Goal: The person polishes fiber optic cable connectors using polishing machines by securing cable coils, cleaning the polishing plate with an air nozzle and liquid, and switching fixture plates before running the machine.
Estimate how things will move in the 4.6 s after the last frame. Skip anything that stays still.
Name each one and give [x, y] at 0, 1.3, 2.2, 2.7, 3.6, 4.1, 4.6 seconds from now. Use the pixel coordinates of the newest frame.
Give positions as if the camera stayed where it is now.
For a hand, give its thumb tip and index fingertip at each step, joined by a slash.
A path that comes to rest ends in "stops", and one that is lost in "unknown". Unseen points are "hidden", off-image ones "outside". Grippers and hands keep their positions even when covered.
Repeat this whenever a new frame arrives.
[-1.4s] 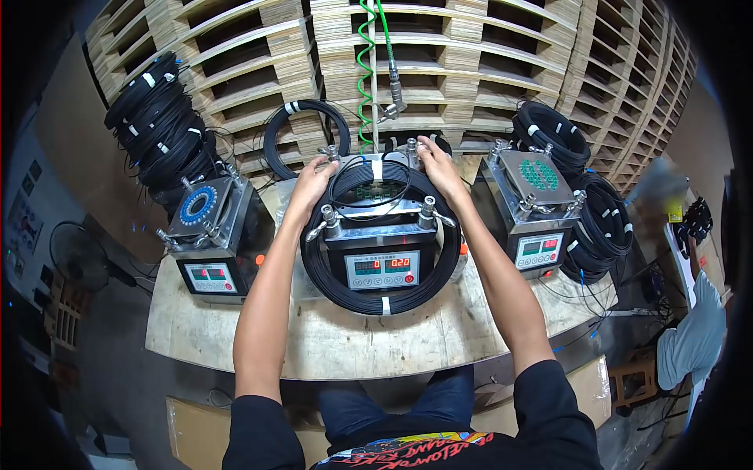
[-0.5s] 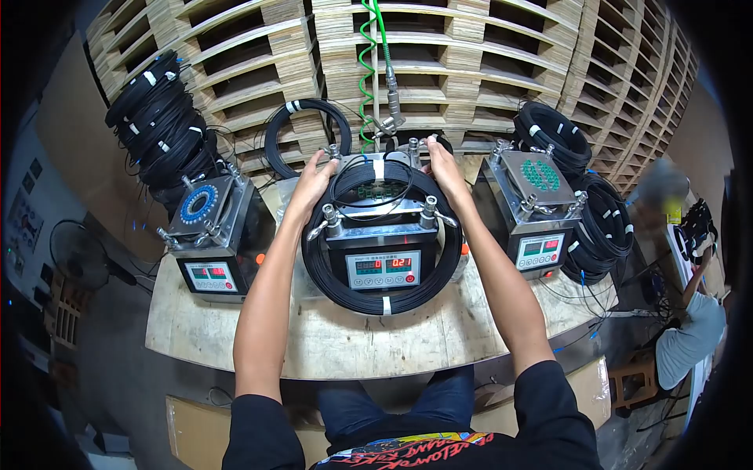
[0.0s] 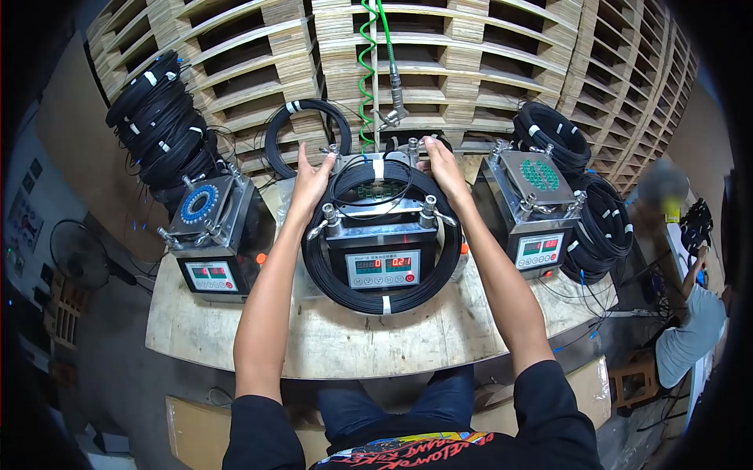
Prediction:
left hand: [334, 154]/[304, 147] [334, 157]/[336, 156] [336, 158]/[339, 157] [339, 157]/[340, 156] [337, 159]/[340, 157] [339, 158]/[340, 155] [339, 159]/[330, 145]

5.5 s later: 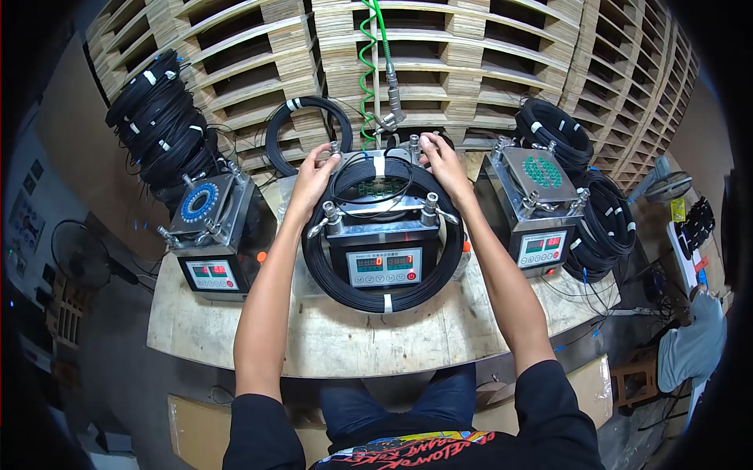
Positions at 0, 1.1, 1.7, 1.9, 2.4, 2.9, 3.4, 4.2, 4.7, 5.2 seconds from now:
right hand: [421, 139]/[421, 136] [424, 139]/[422, 134] [425, 135]/[421, 131] [428, 136]/[424, 133] [424, 138]/[422, 131] [420, 142]/[421, 135] [423, 141]/[422, 134] [428, 132]/[423, 148] [429, 138]/[425, 129] [403, 136]/[418, 127]

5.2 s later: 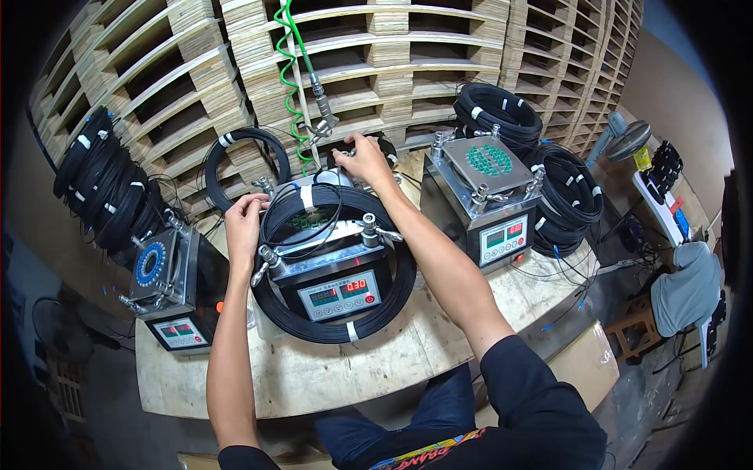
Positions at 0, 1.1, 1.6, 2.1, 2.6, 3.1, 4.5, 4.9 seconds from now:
left hand: [257, 199]/[265, 196] [252, 171]/[260, 168] [257, 172]/[262, 170] [233, 159]/[253, 162] [260, 283]/[252, 272] [287, 272]/[269, 264] [296, 270]/[254, 240] [297, 270]/[256, 240]
right hand: [332, 155]/[348, 142] [359, 221]/[360, 195] [363, 217]/[363, 194] [362, 219]/[364, 196] [363, 220]/[366, 198] [364, 220]/[367, 198] [349, 205]/[355, 197] [321, 184]/[316, 184]

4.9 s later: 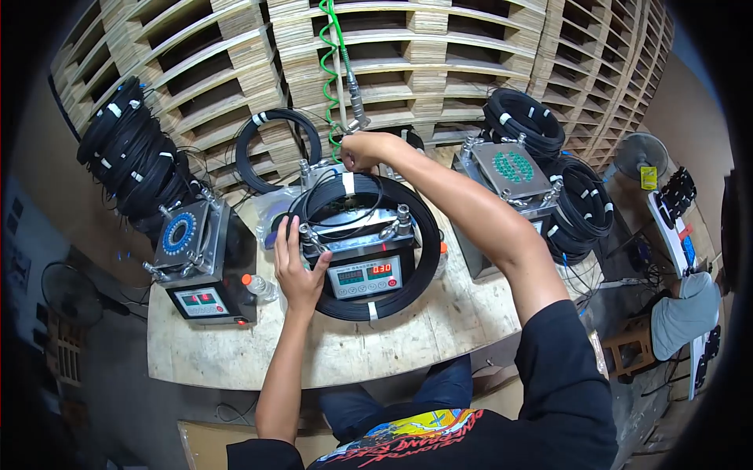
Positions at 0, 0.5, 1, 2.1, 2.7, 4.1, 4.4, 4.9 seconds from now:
left hand: [335, 250]/[297, 219] [332, 250]/[294, 219] [303, 242]/[294, 222] [332, 172]/[334, 172] [333, 157]/[325, 151] [277, 272]/[275, 253] [278, 268]/[274, 251] [270, 242]/[266, 238]
right hand: [358, 172]/[353, 171] [362, 166]/[356, 167] [369, 155]/[376, 156] [389, 179]/[395, 175] [389, 176]/[396, 175] [449, 235]/[443, 214] [444, 230]/[442, 221] [425, 193]/[424, 193]

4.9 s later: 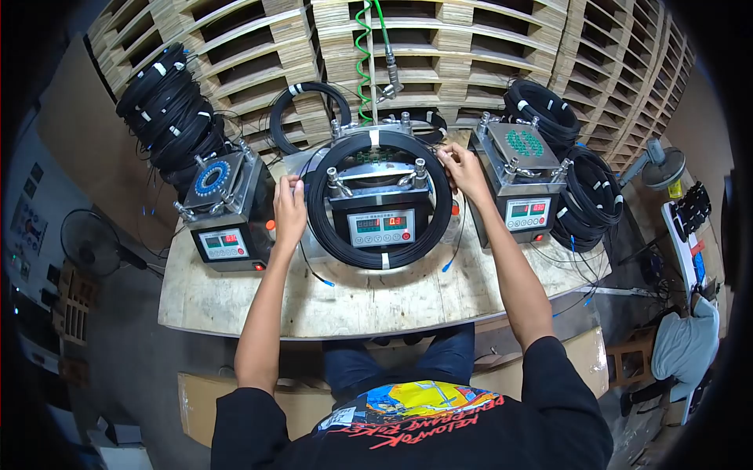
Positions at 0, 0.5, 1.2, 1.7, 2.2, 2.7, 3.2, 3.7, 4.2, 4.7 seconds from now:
black cable coil with white tape and blue connectors: [379, 200] [380, 200] [378, 196] [392, 317] stops
square metal fixture plate with green sockets: [374, 156] [374, 156] [374, 156] [374, 156] [374, 156] [374, 156] [371, 137] [341, 124] [331, 114] [333, 108]
left hand: [299, 182]/[295, 180] [304, 205]/[303, 181] [322, 213]/[299, 175] [335, 330]/[319, 294] [343, 325]/[318, 293] [312, 185]/[315, 180] [346, 157]/[341, 144] [329, 155]/[333, 144] [329, 154]/[324, 155] [329, 137]/[315, 124]
right hand: [441, 153]/[440, 154] [450, 179]/[444, 161] [443, 187]/[450, 153] [450, 296]/[451, 265] [435, 302]/[438, 270] [442, 166]/[438, 168] [408, 128]/[408, 134] [349, 95]/[349, 108] [407, 120]/[405, 115] [417, 116]/[414, 115]

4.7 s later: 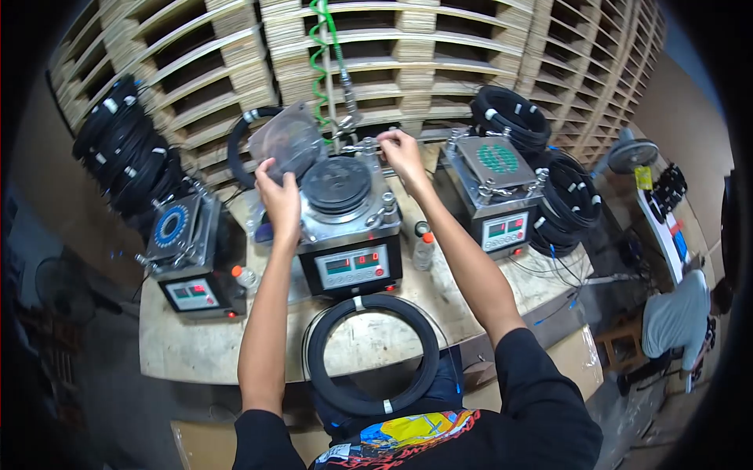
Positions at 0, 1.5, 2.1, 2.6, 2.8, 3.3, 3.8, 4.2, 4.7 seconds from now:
metal air nozzle on green hose: [352, 117] [377, 163] [356, 172] [346, 169] [355, 169] [336, 159] [339, 155] [368, 153] [415, 159]
left hand: [287, 175]/[270, 162] [285, 186]/[268, 170] [278, 186]/[262, 170] [276, 188]/[260, 170] [274, 188]/[259, 172] [281, 191]/[279, 176] [280, 188]/[272, 167] [283, 189]/[275, 169] [324, 200]/[336, 180]
right hand: [381, 142]/[377, 140] [363, 158]/[354, 151] [342, 177]/[332, 168] [330, 168]/[324, 161] [340, 162]/[335, 152] [329, 144]/[326, 133] [329, 144]/[323, 135] [356, 142]/[352, 130] [401, 160]/[390, 149]

